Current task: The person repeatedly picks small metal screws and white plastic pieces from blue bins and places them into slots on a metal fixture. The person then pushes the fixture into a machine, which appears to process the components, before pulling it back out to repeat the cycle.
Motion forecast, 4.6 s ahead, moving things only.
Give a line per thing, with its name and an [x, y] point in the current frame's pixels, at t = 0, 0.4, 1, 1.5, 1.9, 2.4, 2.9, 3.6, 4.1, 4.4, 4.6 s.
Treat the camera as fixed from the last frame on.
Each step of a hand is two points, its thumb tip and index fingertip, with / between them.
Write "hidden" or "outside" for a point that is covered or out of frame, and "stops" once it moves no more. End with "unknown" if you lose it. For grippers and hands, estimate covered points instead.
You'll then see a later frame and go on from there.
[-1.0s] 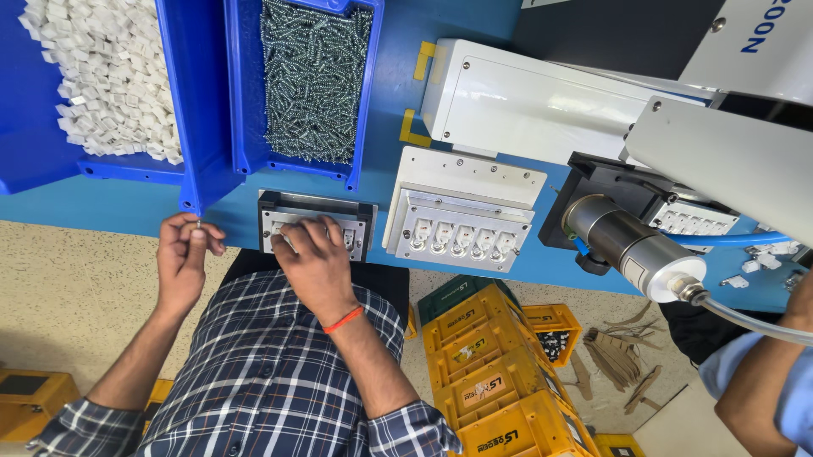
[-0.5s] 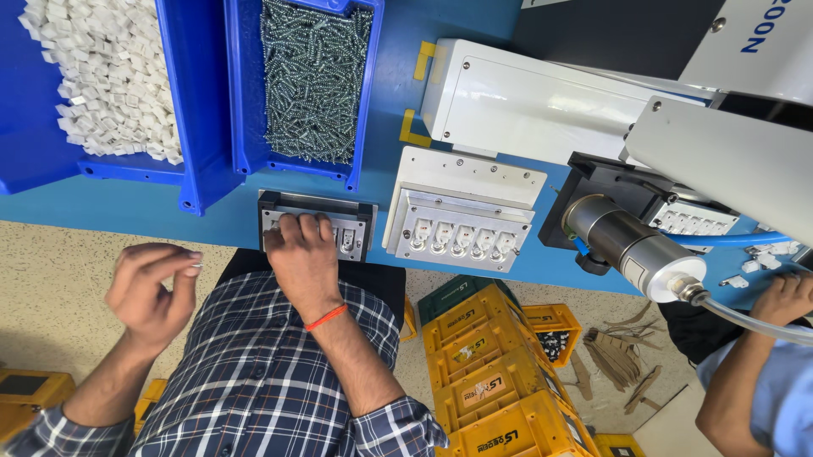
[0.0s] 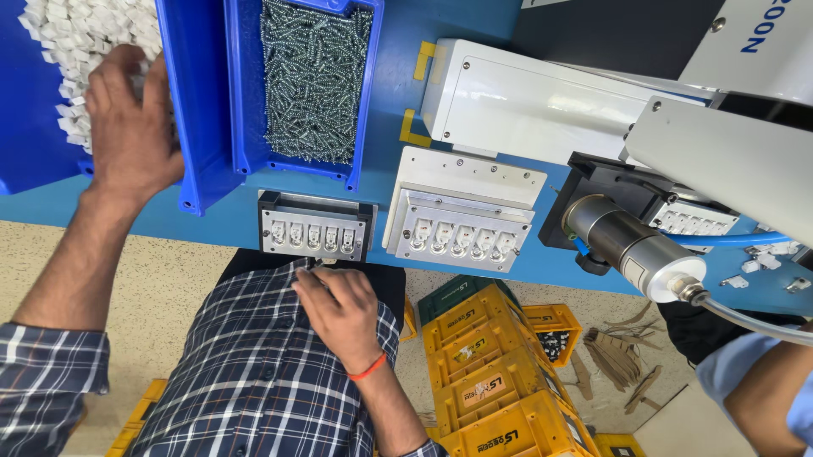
handful of white plastic pieces: hidden [141, 107] [98, 115] [233, 298] [279, 286] [259, 265] [265, 264] [258, 268] [271, 256] [278, 246] [280, 243]
small white plastic piece: hidden hidden hidden hidden [294, 291] [349, 246] stops
left hand: [207, 123]/[158, 59] [127, 81]/[141, 94] [61, 107]/[72, 116] [230, 288]/[248, 275] [282, 290]/[296, 264] [257, 265]/[270, 259] [254, 264]/[274, 256] [252, 257]/[273, 260] [265, 248]/[285, 248] [282, 249]/[294, 241] [286, 244]/[299, 238]
right hand: [293, 287]/[302, 272] [302, 291]/[309, 277] [289, 292]/[297, 276] [239, 313]/[240, 282] [295, 298]/[300, 285] [350, 255]/[350, 244] stops

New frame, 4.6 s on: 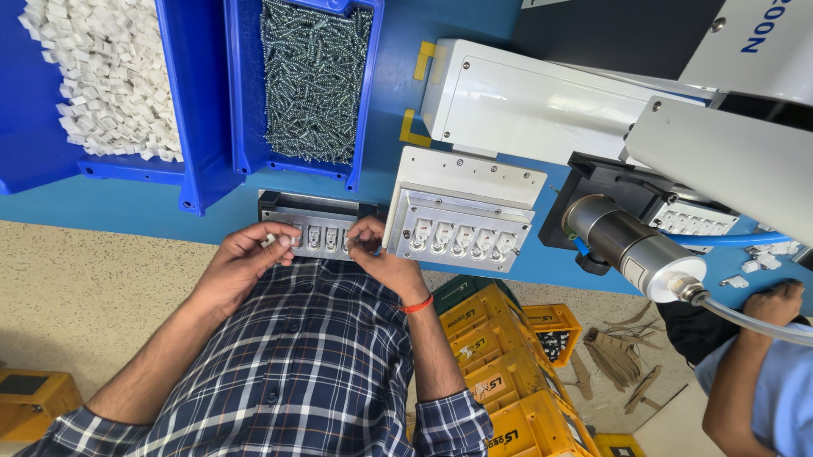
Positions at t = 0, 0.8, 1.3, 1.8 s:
handful of white plastic pieces: [278, 241] [260, 244] [259, 257] [260, 269]
left hand: [284, 242]/[297, 236] [258, 244]/[273, 240] [259, 258]/[272, 251] [253, 257]/[268, 258]

